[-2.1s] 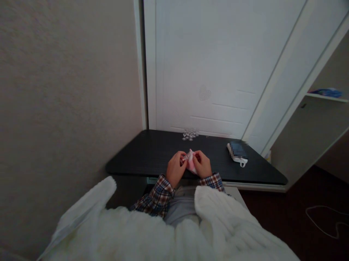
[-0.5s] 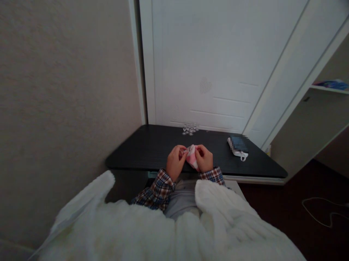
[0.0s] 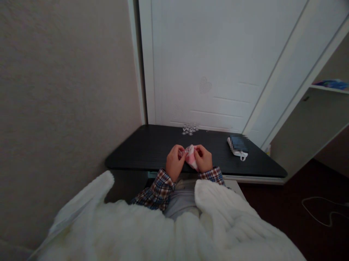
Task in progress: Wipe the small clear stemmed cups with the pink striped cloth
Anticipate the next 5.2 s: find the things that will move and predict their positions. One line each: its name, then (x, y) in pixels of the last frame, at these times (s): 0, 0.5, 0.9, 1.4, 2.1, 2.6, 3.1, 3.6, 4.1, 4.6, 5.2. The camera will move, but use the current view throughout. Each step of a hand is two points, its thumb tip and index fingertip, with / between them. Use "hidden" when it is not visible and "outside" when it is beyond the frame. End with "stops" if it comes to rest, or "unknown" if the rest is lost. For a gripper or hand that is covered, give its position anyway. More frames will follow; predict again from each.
right hand: (195, 150)/(192, 150) (195, 150)/(192, 149) (195, 149)/(192, 150) (199, 147)/(197, 148) (199, 149)/(197, 147) (199, 149)/(197, 146) (200, 148)/(198, 142) (197, 149)/(197, 144) (201, 149)/(198, 145) (200, 153)/(195, 147) (198, 149)/(199, 147)

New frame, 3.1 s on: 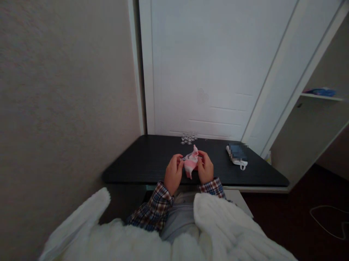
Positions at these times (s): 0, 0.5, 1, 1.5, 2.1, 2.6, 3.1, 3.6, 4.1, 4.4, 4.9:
small clear stemmed cup: (186, 158) (186, 159) (187, 160) (187, 161) (188, 164) (187, 164) (188, 164) (189, 164) (188, 161) stops
left hand: (182, 162)/(184, 158) (183, 164)/(185, 160) (185, 165)/(186, 162) (186, 167)/(187, 163) (186, 167)/(187, 164) (186, 168)/(187, 164) (188, 168)/(190, 164) (189, 169)/(189, 165) (188, 167)/(188, 164) (188, 166)/(188, 163) (184, 161)/(185, 157)
right hand: (200, 158)/(197, 152) (197, 160)/(196, 154) (201, 160)/(198, 155) (199, 163)/(194, 157) (197, 160)/(198, 158) (196, 157)/(195, 159) (198, 157)/(194, 158) (199, 157)/(198, 160) (199, 157)/(197, 157) (196, 158)/(195, 157) (196, 158)/(196, 160)

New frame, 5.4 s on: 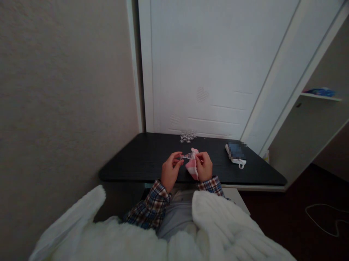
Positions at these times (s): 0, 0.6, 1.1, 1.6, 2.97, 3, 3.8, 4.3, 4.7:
left hand: (183, 161)/(182, 154) (183, 160)/(183, 154) (184, 160)/(183, 161) (184, 160)/(182, 151) (184, 160)/(181, 150) (184, 160)/(182, 151) (184, 160)/(183, 155) (185, 161)/(184, 158) (183, 160)/(184, 159)

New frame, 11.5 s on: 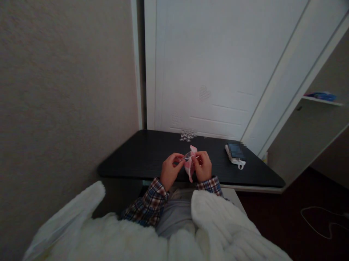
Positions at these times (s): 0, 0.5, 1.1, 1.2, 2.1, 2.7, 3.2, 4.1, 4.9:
right hand: (194, 157)/(193, 157) (193, 157)/(192, 158) (192, 157)/(192, 159) (193, 158)/(192, 159) (191, 159)/(189, 159) (191, 158)/(189, 159) (194, 156)/(193, 158) (191, 158)/(190, 158) (186, 162)/(185, 162)

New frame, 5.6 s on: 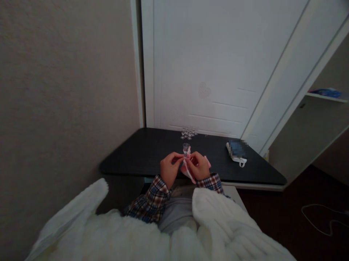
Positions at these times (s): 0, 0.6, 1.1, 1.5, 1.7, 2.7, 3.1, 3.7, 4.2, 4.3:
small clear stemmed cup: (186, 149) (186, 149) (187, 150) (178, 149) (184, 151) (186, 152) (184, 154) (186, 152) stops
pink striped cloth: (189, 167) (188, 166) (190, 166) (188, 165) (192, 161) (191, 162) (192, 162) stops
left hand: (183, 158)/(184, 158) (184, 158)/(185, 158) (185, 158)/(186, 155) (183, 156)/(183, 154) (183, 157)/(186, 154) (182, 156)/(185, 155) (184, 159)/(184, 150) stops
right hand: (188, 159)/(189, 161) (188, 159)/(188, 161) (187, 162)/(185, 162) (188, 159)/(189, 161) (194, 155)/(193, 156) (193, 157)/(191, 155) (194, 155)/(192, 154) (195, 155)/(194, 154) stops

